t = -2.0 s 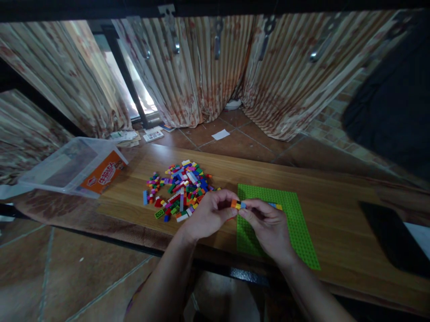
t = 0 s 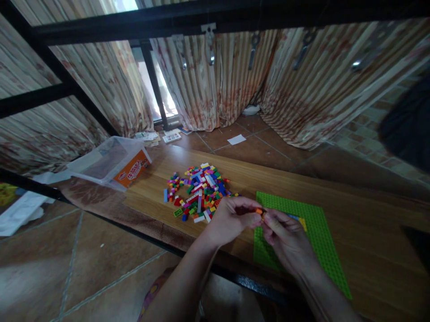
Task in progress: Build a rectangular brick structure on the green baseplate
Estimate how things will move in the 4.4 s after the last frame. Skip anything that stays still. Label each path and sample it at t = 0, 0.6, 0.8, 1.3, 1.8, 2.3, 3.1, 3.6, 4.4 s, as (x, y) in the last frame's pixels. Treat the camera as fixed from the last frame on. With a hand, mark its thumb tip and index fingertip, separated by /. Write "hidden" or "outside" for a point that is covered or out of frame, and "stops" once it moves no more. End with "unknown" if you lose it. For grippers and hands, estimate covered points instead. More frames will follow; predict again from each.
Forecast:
orange and yellow brick stack: (259, 212) (211, 183) (206, 181) (200, 184) hidden hidden hidden hidden hidden
small light blue brick: (261, 214) (256, 212) (252, 210) (241, 208) hidden hidden hidden hidden hidden
left hand: (269, 217)/(264, 211) (218, 184)/(214, 184) (214, 183)/(210, 184) (207, 191)/(207, 185) (190, 197)/(194, 187) (201, 207)/(206, 191) (206, 201)/(204, 189) (201, 198)/(204, 184) (256, 214)/(251, 207)
right hand: (263, 214)/(260, 213) (247, 211)/(244, 210) (244, 210)/(243, 205) (241, 212)/(237, 202) (244, 216)/(239, 212) (244, 217)/(237, 214) (245, 218)/(236, 214) (244, 218)/(236, 215) (251, 214)/(252, 208)

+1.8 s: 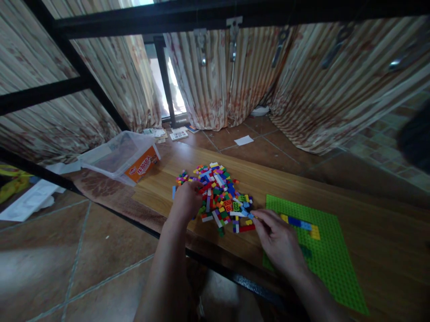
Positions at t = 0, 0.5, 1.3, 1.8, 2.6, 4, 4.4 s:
small purple brick: hidden hidden hidden hidden (257, 207) (250, 200) (250, 200)
small orange brick: hidden hidden hidden hidden (262, 207) (255, 199) (254, 199)
left hand: (199, 196)/(203, 186) (210, 207)/(215, 191) (215, 201)/(214, 189) (211, 197)/(214, 184) (272, 218)/(266, 210) (264, 207)/(257, 202) (265, 207)/(259, 205)
right hand: (256, 219)/(250, 214) (255, 220)/(248, 216) (256, 221)/(247, 217) (256, 221)/(247, 218) (265, 217)/(266, 212) (261, 213)/(258, 214) (261, 213)/(258, 215)

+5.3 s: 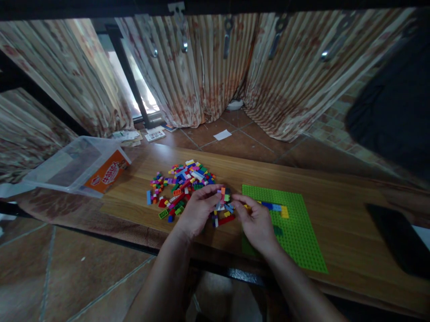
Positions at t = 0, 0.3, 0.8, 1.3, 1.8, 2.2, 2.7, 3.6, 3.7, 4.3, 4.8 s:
small purple brick: (219, 191) (228, 196) (230, 198) (221, 194) hidden hidden hidden (226, 197) (227, 199) (215, 192) (216, 193)
small orange brick: (223, 191) (232, 196) (234, 199) (232, 200) (227, 203) (223, 206) hidden hidden hidden hidden hidden
left hand: (227, 195)/(225, 189) (235, 200)/(234, 195) (237, 202)/(238, 199) (222, 194)/(226, 194) (236, 203)/(227, 219) (227, 199)/(224, 213) (205, 198)/(199, 201) (233, 205)/(232, 191) (234, 205)/(235, 198) (225, 199)/(224, 191) (223, 200)/(223, 191)
right hand: (235, 202)/(230, 197) (237, 196)/(232, 197) (236, 200)/(235, 203) (235, 203)/(234, 201) (231, 211)/(228, 206) (231, 209)/(228, 207) (225, 207)/(222, 201) (230, 203)/(230, 200) (231, 204)/(231, 201) (230, 203)/(229, 200) (228, 206)/(224, 199)

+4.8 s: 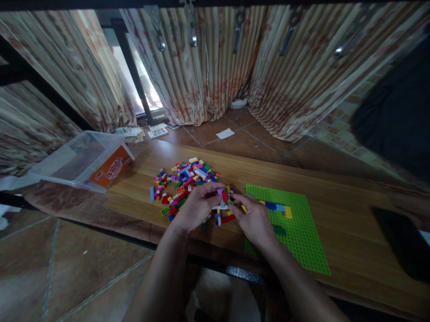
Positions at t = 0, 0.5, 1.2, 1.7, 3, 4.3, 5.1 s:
small yellow brick: (245, 208) (249, 205) (246, 209) (248, 206) (317, 228) (318, 228) hidden
small red brick: (225, 197) (236, 197) (232, 203) hidden hidden hidden hidden
small purple brick: (220, 191) (231, 196) hidden hidden hidden hidden hidden
left hand: (227, 198)/(227, 189) (237, 203)/(238, 196) (209, 194)/(215, 188) (202, 194)/(204, 185) (290, 220)/(292, 210) (276, 230)/(289, 206) (270, 219)/(281, 203)
right hand: (231, 204)/(228, 197) (233, 202)/(232, 201) (231, 206)/(230, 205) (234, 204)/(233, 195) (296, 221)/(291, 223) (297, 218)/(294, 226) (289, 217)/(292, 226)

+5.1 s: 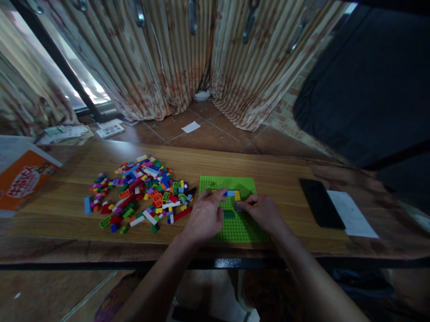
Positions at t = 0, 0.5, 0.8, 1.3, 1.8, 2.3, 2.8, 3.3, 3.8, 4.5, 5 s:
small yellow brick: hidden hidden (263, 206) (247, 203) (216, 211) (214, 208) (212, 205) (267, 212) (244, 211) (257, 211) hidden
small red brick: hidden hidden hidden hidden hidden (169, 201) (187, 202) (244, 211) (221, 212) (237, 215) (237, 215)
left hand: (219, 207)/(228, 190) (215, 202)/(223, 189) (211, 200)/(219, 190) (203, 197)/(212, 186) (149, 185)/(154, 178) (149, 190)/(156, 181) (162, 190)/(169, 183) (185, 193)/(191, 187) (154, 185)/(158, 182) (162, 188)/(168, 182) (164, 188)/(168, 181)
right hand: (238, 202)/(242, 209) (237, 202)/(242, 209) (256, 194)/(251, 199) (247, 206)/(240, 194) (197, 209)/(196, 209) (172, 203)/(171, 200) (192, 206)/(192, 200) (245, 215)/(246, 212) (226, 215)/(224, 212) (243, 218)/(243, 215) (237, 213)/(247, 215)

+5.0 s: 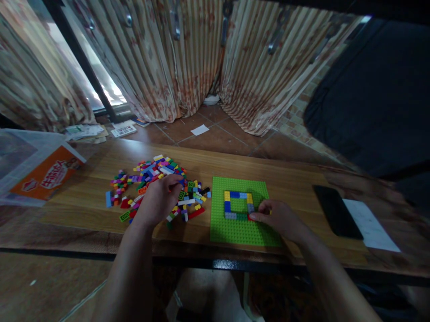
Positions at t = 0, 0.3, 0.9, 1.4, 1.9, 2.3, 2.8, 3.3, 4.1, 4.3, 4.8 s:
left hand: (181, 186)/(184, 180) (183, 187)/(187, 181) (190, 186)/(193, 181) (222, 205)/(226, 191) (225, 200)/(227, 192) (222, 200)/(224, 190) (226, 204)/(226, 192) (226, 210)/(223, 187) (231, 214)/(226, 190) (231, 216)/(226, 191) (235, 208)/(232, 195)
right hand: (250, 215)/(259, 218) (249, 216)/(259, 218) (250, 214)/(262, 219) (256, 199)/(255, 200) (250, 205)/(252, 204) (249, 205)/(253, 209) (253, 212)/(258, 215) (248, 215)/(254, 215) (251, 208)/(254, 211) (252, 199)/(251, 198) (251, 199)/(253, 199)

